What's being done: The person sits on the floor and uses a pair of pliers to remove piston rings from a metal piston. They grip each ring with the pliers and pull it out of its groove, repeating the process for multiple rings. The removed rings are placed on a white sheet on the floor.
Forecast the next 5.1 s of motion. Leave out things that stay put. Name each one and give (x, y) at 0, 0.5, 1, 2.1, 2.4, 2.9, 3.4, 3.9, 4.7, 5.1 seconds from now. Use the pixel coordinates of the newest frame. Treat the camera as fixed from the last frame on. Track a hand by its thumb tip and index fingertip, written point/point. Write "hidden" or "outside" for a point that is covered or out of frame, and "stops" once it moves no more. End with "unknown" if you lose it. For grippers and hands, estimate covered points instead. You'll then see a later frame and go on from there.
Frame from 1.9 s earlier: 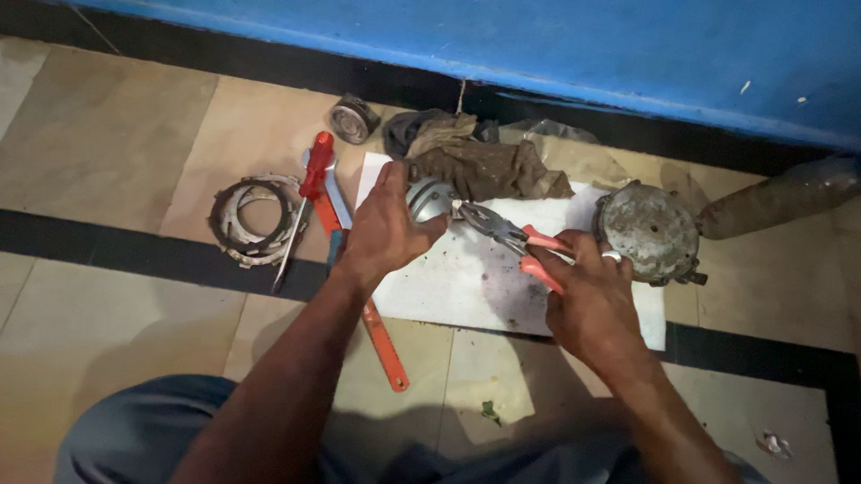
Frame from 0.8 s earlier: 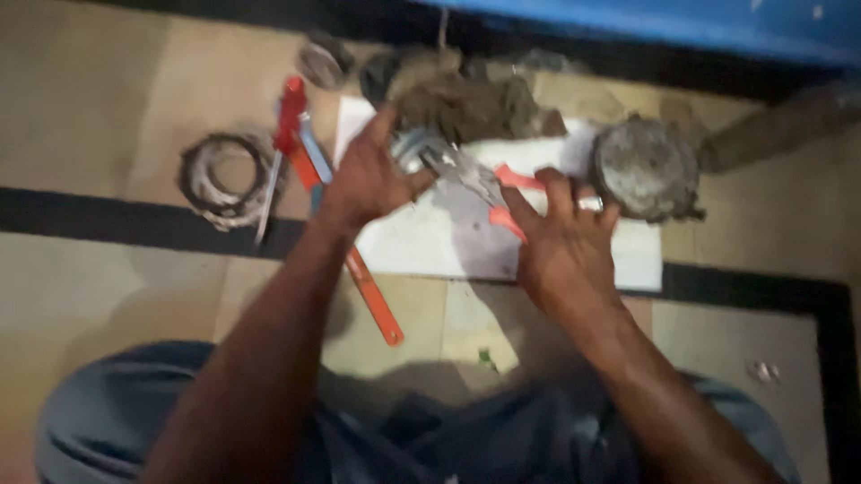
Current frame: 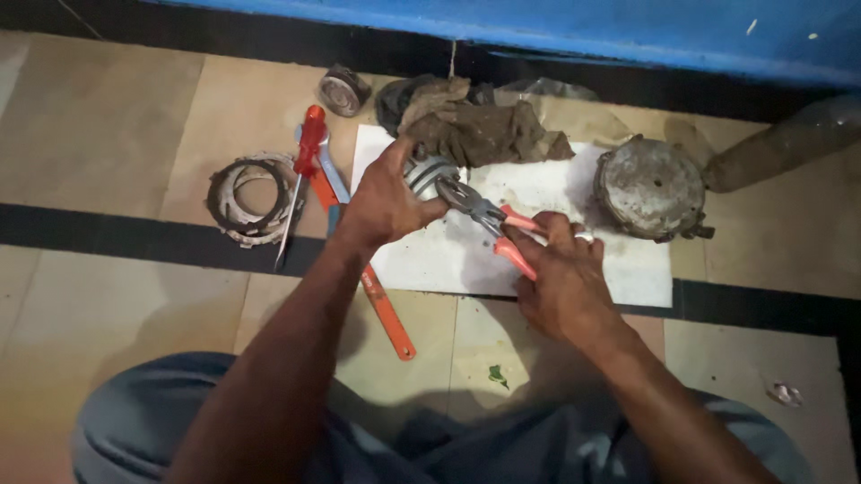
pliers with orange-pink handles: (495, 225) (493, 224) (505, 226) (501, 225) (495, 222) (489, 235) (488, 225) (483, 238) (491, 221) (491, 237)
left hand: (442, 206)/(416, 141) (447, 207)/(425, 148) (453, 211)/(410, 149) (457, 208)/(435, 137) (452, 198)/(415, 142) (452, 210)/(434, 153) (451, 204)/(413, 139) (447, 215)/(413, 142) (447, 211)/(403, 139) (449, 214)/(426, 145)
right hand: (528, 285)/(506, 228) (531, 290)/(513, 235) (539, 296)/(514, 235) (522, 290)/(506, 234) (539, 287)/(509, 232) (521, 297)/(495, 253) (514, 297)/(501, 235) (509, 295)/(482, 260) (524, 281)/(506, 226) (510, 296)/(485, 255)

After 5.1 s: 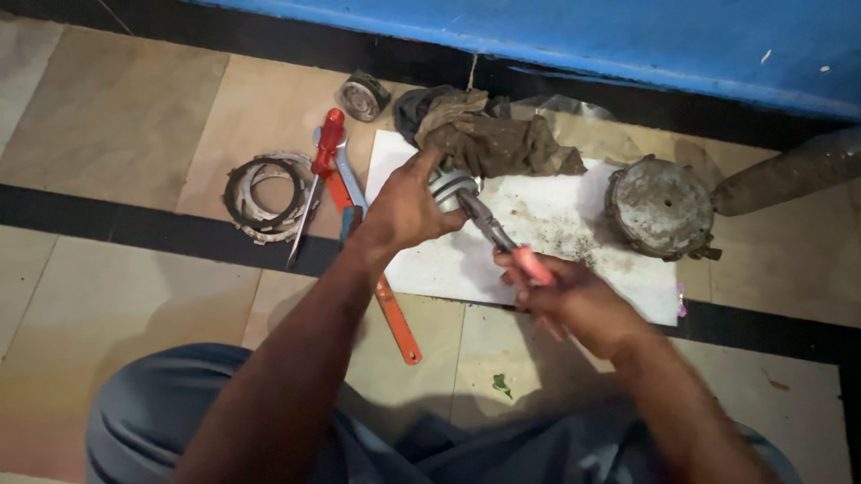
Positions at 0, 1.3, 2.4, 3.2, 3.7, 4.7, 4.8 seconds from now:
pliers with orange-pink handles: (504, 243) (503, 221) (510, 223) (508, 224) (495, 241) (507, 227) (506, 227)
left hand: (464, 219)/(444, 150) (456, 205)/(433, 146) (458, 208)/(426, 146) (463, 201)/(437, 144) (459, 219)/(440, 147) (459, 209)/(432, 146) (461, 208)/(436, 142)
right hand: (522, 303)/(497, 261) (540, 275)/(517, 228) (543, 283)/(526, 226) (543, 284)/(524, 232) (513, 283)/(494, 267) (525, 279)/(522, 229) (524, 278)/(519, 232)

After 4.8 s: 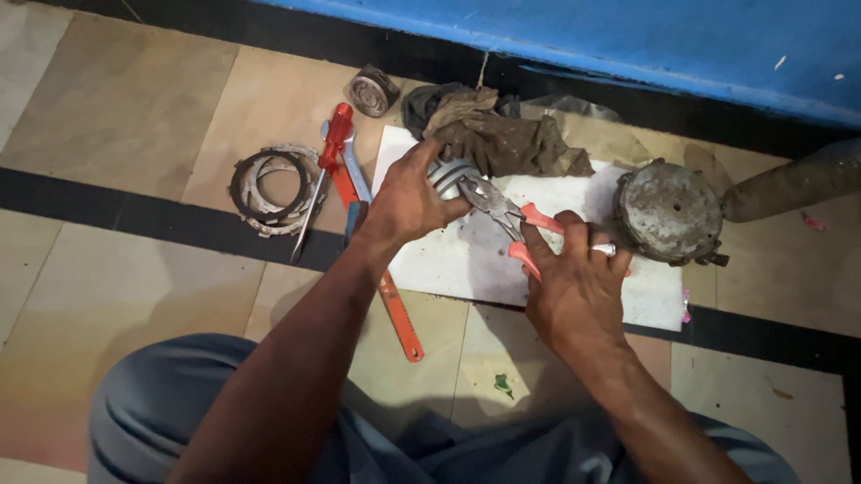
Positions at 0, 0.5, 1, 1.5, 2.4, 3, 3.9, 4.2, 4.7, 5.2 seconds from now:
pliers with orange-pink handles: (513, 226) (506, 242) (512, 225) (504, 241) (512, 224) (526, 223) (509, 239) (509, 240) (507, 227) (508, 236)
right hand: (530, 277)/(526, 231) (526, 309)/(504, 259) (545, 285)/(524, 231) (527, 308)/(495, 263) (539, 290)/(523, 228) (555, 294)/(526, 241) (518, 294)/(498, 263) (534, 300)/(513, 253) (536, 293)/(523, 234) (537, 296)/(511, 256)

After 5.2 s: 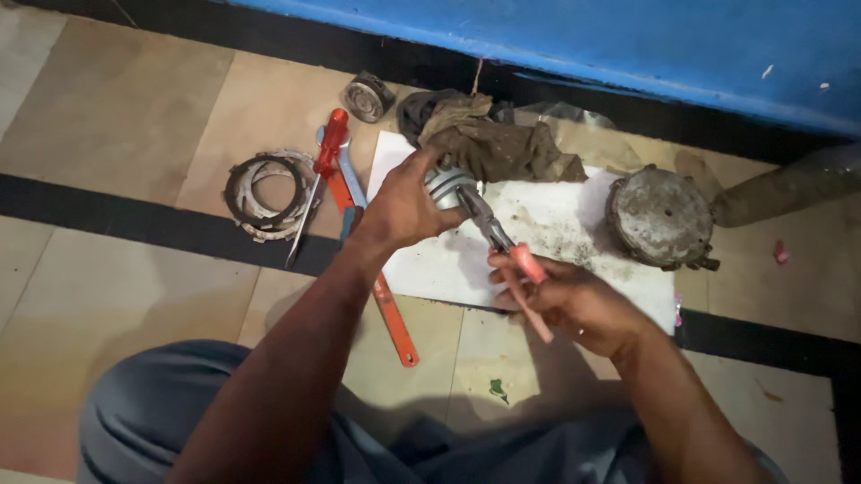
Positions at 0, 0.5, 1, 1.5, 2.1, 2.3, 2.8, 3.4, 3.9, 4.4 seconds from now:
pliers with orange-pink handles: (500, 242) (501, 236) (524, 229) (512, 229) (504, 236) (514, 236) (511, 223) (503, 231) (531, 220) (509, 226)
left hand: (463, 219)/(447, 155) (460, 214)/(442, 148) (469, 220)/(443, 144) (464, 209)/(428, 144) (467, 213)/(441, 151) (469, 216)/(433, 143) (463, 208)/(435, 142) (461, 216)/(438, 144) stops
right hand: (529, 302)/(504, 261) (522, 298)/(516, 235) (547, 285)/(517, 248) (535, 290)/(523, 236) (526, 296)/(511, 247) (531, 286)/(507, 251) (539, 283)/(522, 227) (531, 281)/(524, 245) (540, 271)/(522, 234) (529, 279)/(524, 232)

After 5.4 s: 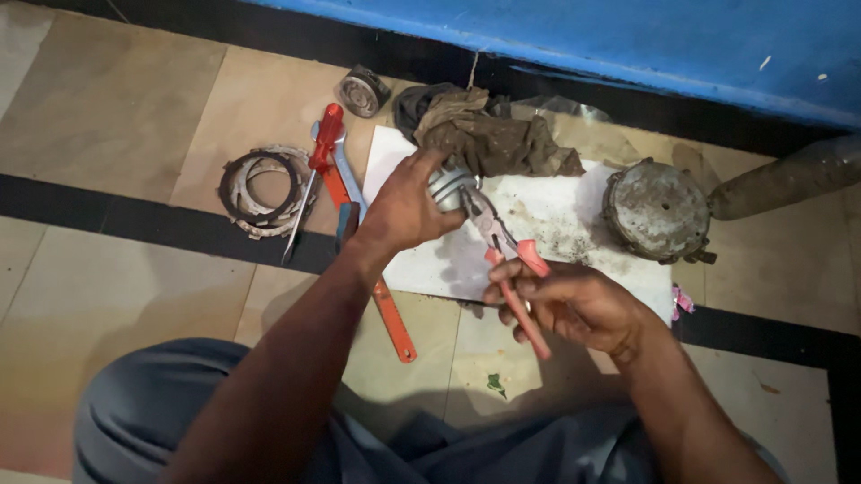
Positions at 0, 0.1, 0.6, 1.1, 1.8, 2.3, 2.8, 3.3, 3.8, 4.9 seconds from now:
pliers with orange-pink handles: (502, 242) (516, 235) (512, 230) (504, 241) (516, 219) (507, 225) (505, 226) (517, 222) (510, 236) (511, 238)
right hand: (526, 290)/(495, 280) (528, 300)/(506, 255) (541, 292)/(528, 235) (523, 291)/(502, 266) (539, 282)/(525, 236) (530, 273)/(519, 225) (532, 271)/(520, 227) (532, 259)/(523, 229) (531, 296)/(524, 249) (525, 292)/(509, 247)

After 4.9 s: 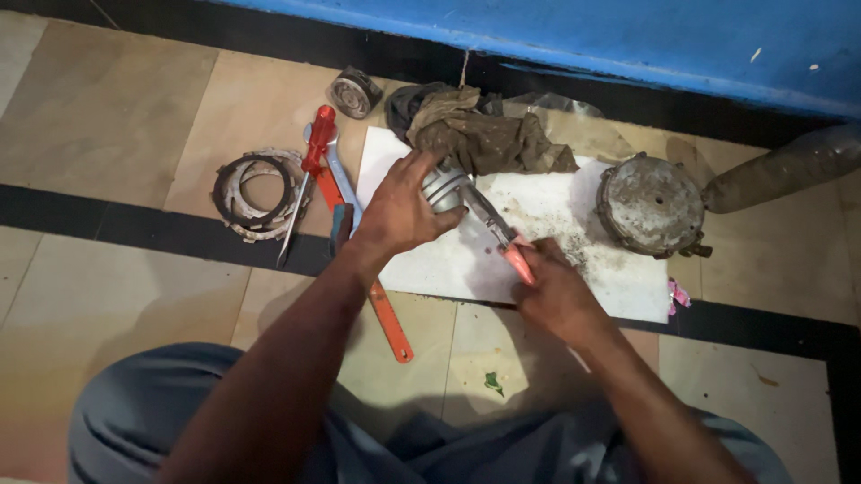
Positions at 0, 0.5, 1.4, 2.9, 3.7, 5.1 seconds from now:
right hand: (518, 289)/(502, 244) (522, 288)/(519, 231) (518, 285)/(501, 257) (521, 300)/(497, 262) (514, 302)/(489, 260) (512, 296)/(509, 237)

